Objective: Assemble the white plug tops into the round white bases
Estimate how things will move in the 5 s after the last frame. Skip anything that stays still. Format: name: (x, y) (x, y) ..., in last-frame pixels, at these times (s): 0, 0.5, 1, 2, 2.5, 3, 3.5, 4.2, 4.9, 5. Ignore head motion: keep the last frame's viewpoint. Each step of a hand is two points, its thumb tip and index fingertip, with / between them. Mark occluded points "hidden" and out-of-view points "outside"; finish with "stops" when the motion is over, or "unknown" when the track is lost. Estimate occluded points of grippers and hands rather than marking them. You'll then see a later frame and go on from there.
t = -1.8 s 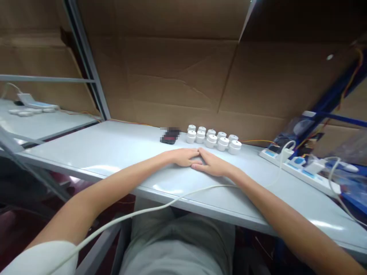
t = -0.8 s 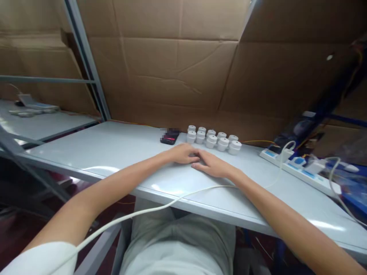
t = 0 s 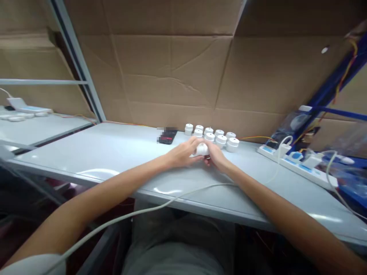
round white base: (202, 149) (198, 141) (202, 155) (220, 164) stops
round white base: (189, 127) (189, 127) (189, 127) (196, 136) (202, 142) (200, 153) stops
round white base: (198, 134) (198, 134) (198, 134) (198, 134) (198, 134) (198, 134) (200, 134) (208, 134) (205, 154) (206, 155)
white plug top: (189, 140) (191, 141) (188, 143) (182, 129) stops
white plug top: hidden hidden hidden hidden (196, 142) (181, 132) hidden hidden hidden hidden
white plug top: hidden hidden hidden hidden hidden hidden hidden (198, 133) (191, 128) (190, 128)
left hand: (201, 156)/(204, 143) (194, 130)/(191, 140) (189, 149)/(188, 141) (201, 152)/(203, 141) (201, 133)/(198, 141) (184, 139)/(180, 135) (200, 139)/(198, 129) (200, 118)/(197, 131) (191, 131)/(189, 127) (191, 132)/(189, 127)
right hand: (201, 138)/(200, 147) (197, 142)/(197, 143) (194, 158)/(190, 153) (197, 139)/(198, 146) (199, 137)/(199, 144) (199, 155)/(193, 153) (203, 139)/(203, 138) (204, 137)/(206, 131) (206, 160)/(196, 155) (205, 160)/(195, 153)

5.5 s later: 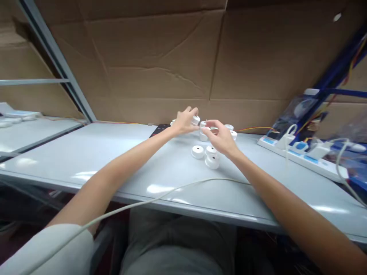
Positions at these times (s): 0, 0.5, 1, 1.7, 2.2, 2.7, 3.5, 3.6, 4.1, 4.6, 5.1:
round white base: (196, 120) (213, 127) (189, 146) (191, 158) stops
round white base: hidden hidden hidden (205, 131) (202, 136) (209, 128) (203, 137) (200, 147) stops
round white base: (204, 124) (204, 124) (204, 124) (204, 124) (204, 124) (204, 124) (204, 124) (204, 124) (201, 128) (207, 117) (201, 117)
white plug top: hidden (206, 131) (188, 119) hidden hidden hidden hidden hidden (191, 127) stops
white plug top: hidden hidden hidden hidden hidden (203, 130) (186, 122) (184, 125) (183, 128) (181, 130) (180, 132)
white plug top: hidden hidden hidden hidden hidden hidden hidden hidden hidden (201, 114) (184, 113)
left hand: (198, 128)/(198, 118) (215, 137)/(211, 123) (189, 119)/(183, 117) (194, 129)/(191, 122) (181, 131)/(182, 126) (205, 130)/(209, 124) (186, 125)/(184, 117) (186, 132)/(186, 124) (190, 133)/(189, 122) (210, 111)/(204, 112) (186, 105)/(183, 112)

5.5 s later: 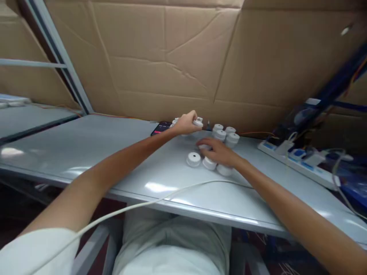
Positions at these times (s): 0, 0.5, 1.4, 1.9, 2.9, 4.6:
round white base: (220, 134) (223, 131) (231, 122) (218, 139) (218, 143) (218, 143)
round white base: (218, 128) (218, 128) (218, 128) (218, 128) (238, 121) (235, 150)
round white base: (233, 138) (233, 138) hidden hidden hidden (232, 116)
white plug top: (198, 123) hidden hidden (195, 132) stops
white plug top: hidden hidden hidden hidden (232, 121) (205, 134)
left hand: (199, 130)/(197, 122) (195, 135)/(196, 125) (235, 115)/(227, 119) unknown
right hand: (202, 150)/(196, 147) (202, 143)/(207, 141) (231, 110)/(228, 124) (217, 142)/(211, 136) (237, 107)/(233, 123) (230, 121)/(231, 116)

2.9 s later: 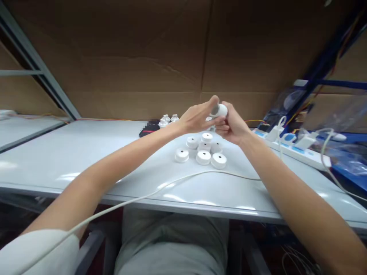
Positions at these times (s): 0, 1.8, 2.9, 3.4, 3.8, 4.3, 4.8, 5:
round white base: (221, 111) (219, 141) stops
round white base: hidden (216, 106) (223, 136) stops
round white base: hidden hidden (224, 120) (232, 97) (227, 130) hidden hidden hidden
white plug top: (215, 112) (193, 129) stops
white plug top: hidden (209, 107) hidden (205, 125) stops
white plug top: hidden hidden hidden (223, 98) (216, 106) (219, 123) (216, 126) (216, 126)
left hand: (223, 119)/(217, 110) (213, 90)/(208, 105) (222, 124)/(223, 115) (230, 82)/(222, 97) (222, 105)/(218, 102) (220, 126)/(218, 118) (221, 149)/(216, 142) (211, 162)/(207, 141)
right hand: (219, 97)/(218, 114) (213, 112)/(215, 107) (224, 115)/(225, 118) (230, 100)/(232, 99) (225, 130)/(220, 129) (218, 139)/(216, 137) (206, 156)/(201, 144) (194, 151)/(192, 147)

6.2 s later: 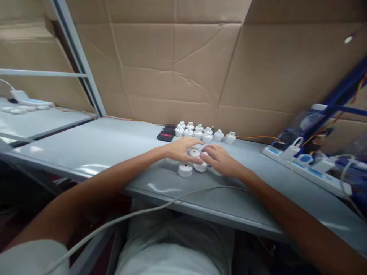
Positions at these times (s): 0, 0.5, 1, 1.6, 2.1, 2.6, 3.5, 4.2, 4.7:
round white base: (226, 165) (226, 165) (226, 165) (226, 165) (226, 165) (226, 165) (226, 165) (232, 155) (226, 153)
round white base: hidden hidden hidden hidden hidden (182, 151) (171, 143) stops
left hand: (202, 163)/(204, 147) (194, 163)/(193, 142) (197, 161)/(197, 146) (194, 154)/(195, 143) (193, 143)/(188, 149) (189, 145)/(183, 146) (172, 139)/(170, 140) (178, 146)/(180, 140) (179, 146)/(182, 138)
right hand: (200, 156)/(200, 158) (199, 159)/(199, 151) (196, 165)/(194, 152) (210, 151)/(211, 147) (207, 149)/(202, 148) (210, 154)/(209, 153) (215, 149)/(216, 147) (228, 154)/(230, 153) (221, 150)/(219, 143)

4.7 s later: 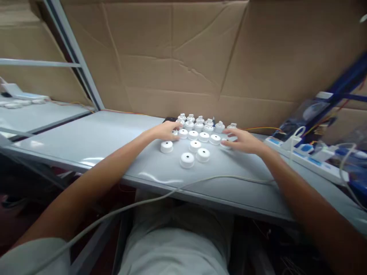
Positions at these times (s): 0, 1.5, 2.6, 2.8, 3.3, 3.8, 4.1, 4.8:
round white base: (203, 155) (210, 150) (211, 153) stops
round white base: (227, 144) (229, 143) hidden hidden (229, 142) (230, 142) (240, 121) (234, 126)
round white base: (188, 160) (186, 159) (186, 151) stops
left hand: (179, 138)/(182, 130) (184, 166)/(184, 153) (194, 139)/(186, 141) (186, 128)/(178, 135) unknown
right hand: (221, 142)/(220, 134) (201, 152)/(193, 144) (204, 145)/(202, 135) (216, 137)/(214, 131) (224, 142)/(222, 135) (229, 143)/(225, 139) (234, 120)/(237, 115) (230, 128)/(234, 122)

